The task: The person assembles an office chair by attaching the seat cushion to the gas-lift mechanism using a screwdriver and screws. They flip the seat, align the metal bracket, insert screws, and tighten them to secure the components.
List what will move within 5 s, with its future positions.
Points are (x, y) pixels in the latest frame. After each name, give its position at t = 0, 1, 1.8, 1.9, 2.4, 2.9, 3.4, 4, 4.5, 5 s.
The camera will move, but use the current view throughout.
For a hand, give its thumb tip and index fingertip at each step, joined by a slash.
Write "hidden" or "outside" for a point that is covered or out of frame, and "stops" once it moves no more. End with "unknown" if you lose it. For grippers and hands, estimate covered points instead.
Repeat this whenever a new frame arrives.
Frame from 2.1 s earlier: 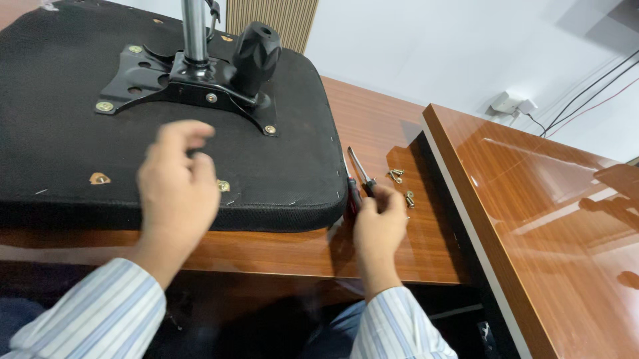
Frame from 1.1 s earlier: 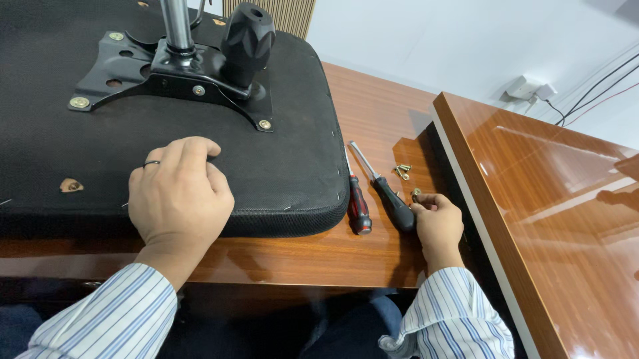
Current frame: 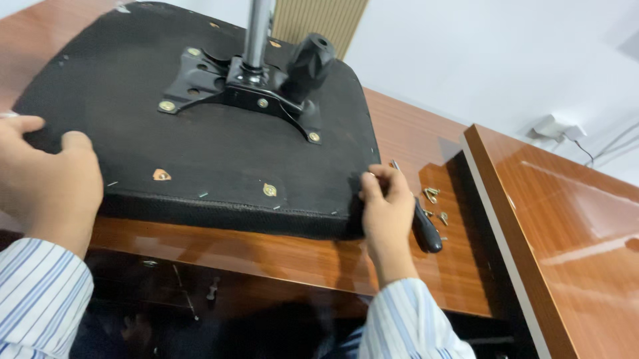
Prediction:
black chair seat with metal bracket and gas lift: (212, 125) (228, 126) stops
brass screw: hidden hidden hidden hidden (331, 202) (321, 183) (307, 186) (309, 203) (300, 200) (209, 169)
small metal washer: hidden hidden hidden hidden (322, 186) (314, 176) (304, 183) (308, 203) (299, 201) (210, 170)
left hand: (72, 147)/(34, 126) (269, 185)/(272, 173) (316, 188)/(313, 185) (333, 186)/(333, 192) (323, 183)/(324, 180) (309, 174)/(315, 166) (299, 183)/(306, 179) (302, 196)/(310, 199) (295, 195)/(298, 198) (130, 144)/(135, 129)
right hand: (368, 175)/(371, 170) (441, 226)/(444, 223) (416, 196)/(418, 198) (371, 190)/(377, 191) (328, 208)/(331, 192) (324, 187)/(329, 177) (304, 193)/(312, 184) (303, 206)/(307, 200) (290, 204)/(301, 200) (213, 174)/(214, 165)

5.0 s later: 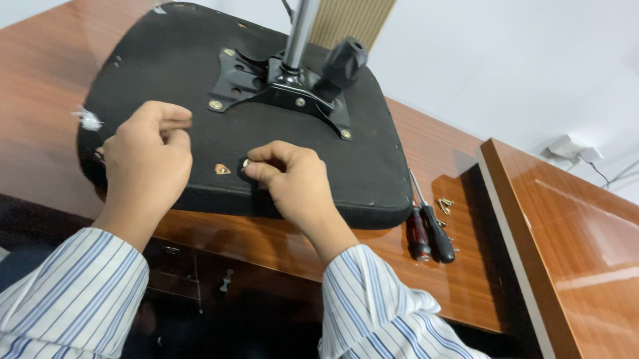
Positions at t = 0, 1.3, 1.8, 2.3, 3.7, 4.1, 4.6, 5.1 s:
red and black screwdriver: (418, 231) (418, 231) (418, 231) (418, 231) (443, 200) (344, 153) (352, 151) (351, 155)
brass screw: (246, 164) (241, 173) (240, 178) (240, 174) hidden hidden hidden hidden
small metal washer: (246, 165) (241, 175) (239, 180) (239, 176) hidden hidden hidden hidden
left hand: (177, 134)/(181, 121) (161, 165)/(160, 150) (166, 167)/(162, 147) (250, 174)/(235, 152) (254, 172)/(242, 153) (253, 174)/(250, 157) (252, 174)/(235, 156) (253, 182)/(242, 179)
right hand: (250, 168)/(250, 160) (238, 178)/(240, 171) (236, 183)/(242, 168) (298, 169)/(308, 168) (459, 222)/(453, 210) (366, 147)/(370, 138) (375, 136)/(381, 125) (369, 136)/(377, 123)

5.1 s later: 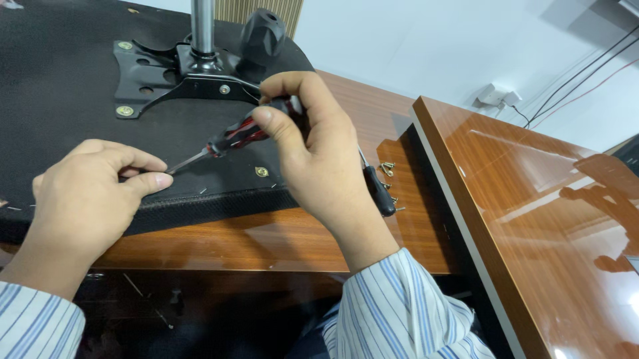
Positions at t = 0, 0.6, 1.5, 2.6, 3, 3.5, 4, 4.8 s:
red and black screwdriver: (240, 134) (233, 126) (153, 101) (145, 89) (150, 82) (155, 108) (129, 70) (140, 86)
brass screw: hidden (155, 171) (158, 176) hidden hidden hidden (161, 188) (160, 186)
left hand: (164, 180)/(153, 178) (163, 180)/(153, 178) (166, 186)/(165, 177) (174, 188)/(165, 176) (170, 187)/(163, 175) (171, 187)/(154, 162) (177, 161)/(149, 141) (167, 128)/(149, 100)
right hand: (256, 109)/(264, 92) (258, 102)/(262, 88) (115, 54)/(126, 5) (117, 92)/(100, 2) (105, 74)/outside (122, 71)/outside (85, 77)/outside (88, 72)/outside

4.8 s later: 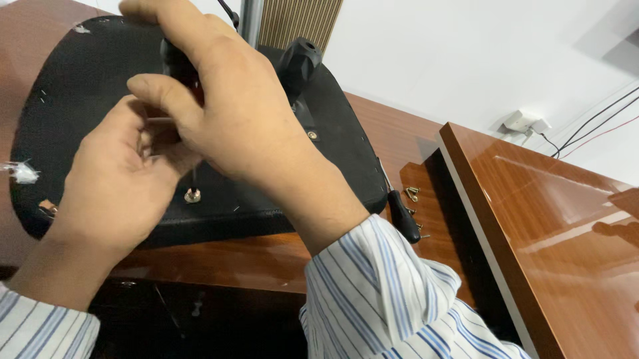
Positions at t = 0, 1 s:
left hand: (208, 141)/(194, 113) (204, 141)/(180, 109)

